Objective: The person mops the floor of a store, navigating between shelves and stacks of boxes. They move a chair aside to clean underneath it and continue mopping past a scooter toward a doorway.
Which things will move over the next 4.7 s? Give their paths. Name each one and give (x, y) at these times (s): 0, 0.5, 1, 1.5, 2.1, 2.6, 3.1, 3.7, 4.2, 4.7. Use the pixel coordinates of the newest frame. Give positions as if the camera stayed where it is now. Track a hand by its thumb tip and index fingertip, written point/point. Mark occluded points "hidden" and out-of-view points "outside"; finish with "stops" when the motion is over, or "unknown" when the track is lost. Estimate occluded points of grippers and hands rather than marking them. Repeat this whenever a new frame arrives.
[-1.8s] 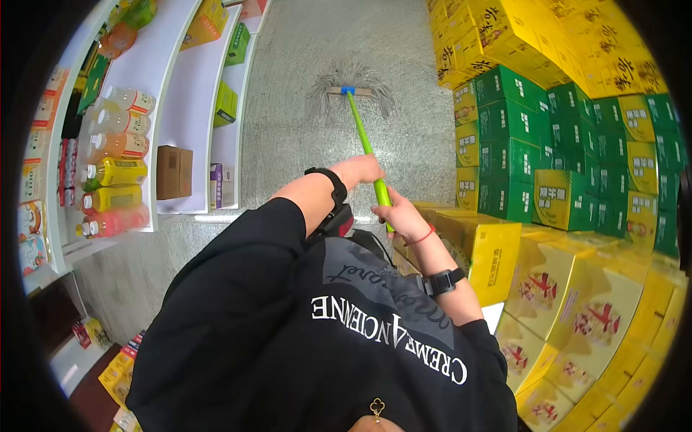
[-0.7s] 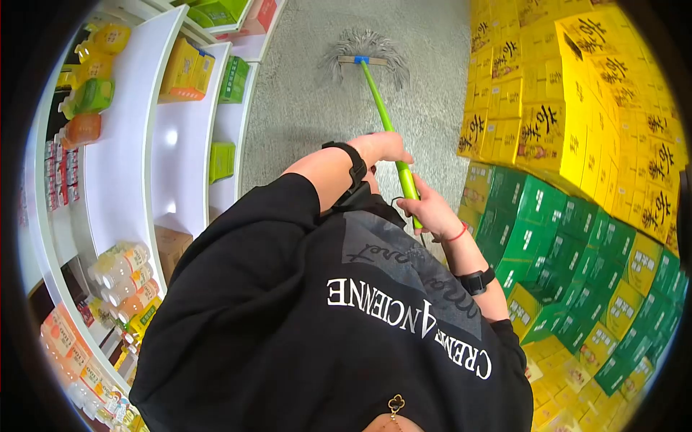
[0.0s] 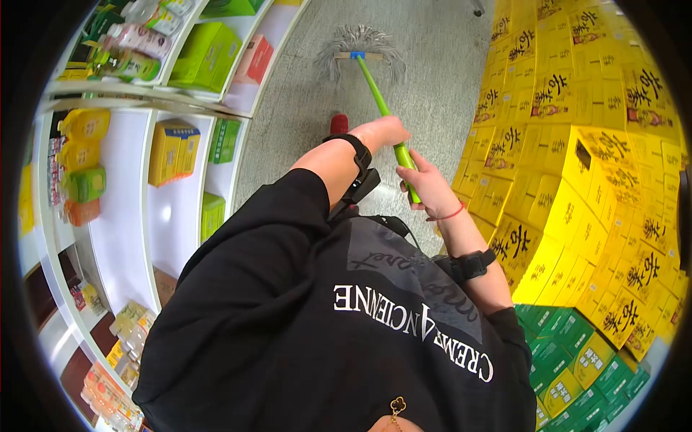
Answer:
string mop with green handle: (374, 87) outside outside outside hidden hidden hidden hidden hidden hidden
left hand: (407, 138)/(395, 139) (411, 23)/(398, 26) outside outside outside unknown
right hand: (400, 170)/(409, 151) (404, 9)/(410, 12) outside outside unknown

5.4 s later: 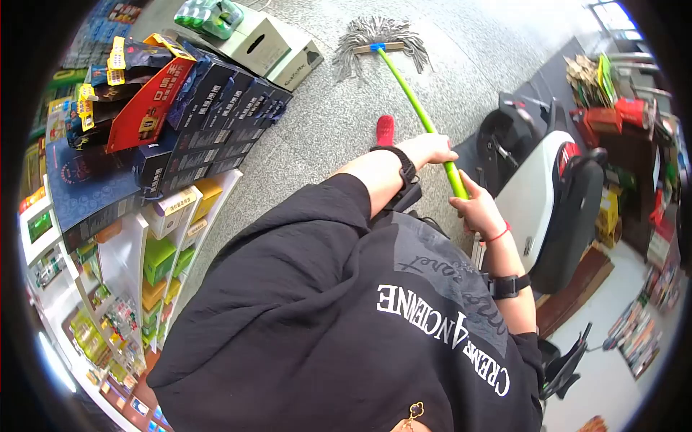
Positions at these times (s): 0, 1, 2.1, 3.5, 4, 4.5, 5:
string mop with green handle: (402, 83) outside outside outside outside outside (112, 45)
left hand: (455, 159)/(446, 152) outside outside outside outside outside (131, 17)/(134, 19)
right hand: (453, 200)/(461, 172) outside outside unknown

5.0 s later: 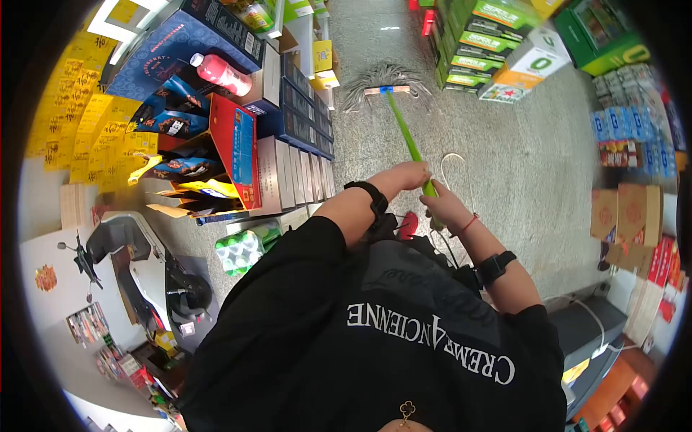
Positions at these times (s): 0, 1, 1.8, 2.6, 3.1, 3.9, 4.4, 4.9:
string mop with green handle: (399, 118) outside outside outside outside outside stops
left hand: (428, 176)/(423, 175) outside outside outside outside outside stops
right hand: (422, 197)/(425, 183) outside outside outside outside outside outside outside

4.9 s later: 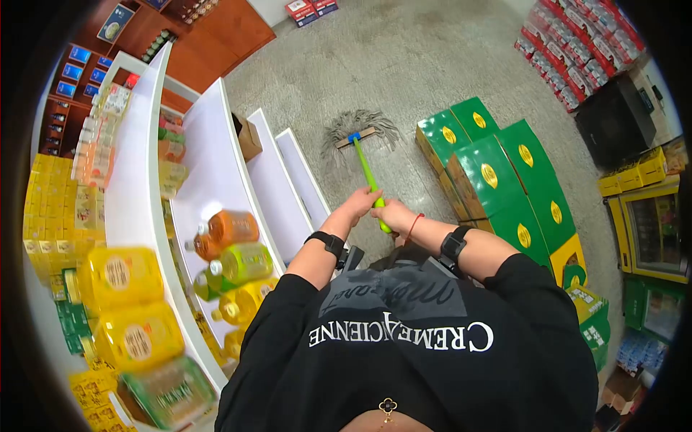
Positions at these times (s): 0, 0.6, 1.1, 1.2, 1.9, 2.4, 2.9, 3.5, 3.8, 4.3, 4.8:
string mop with green handle: (364, 163) (336, 71) (323, 25) (327, 20) outside outside outside outside outside outside outside
left hand: (380, 192)/(379, 194) (347, 96)/(350, 102) (335, 41)/(335, 49) (339, 37)/(338, 44) outside outside outside outside outside outside outside
right hand: (371, 212)/(375, 215) (334, 96)/(340, 100) (322, 39)/(325, 42) (325, 32)/(328, 36) outside outside outside outside outside outside outside

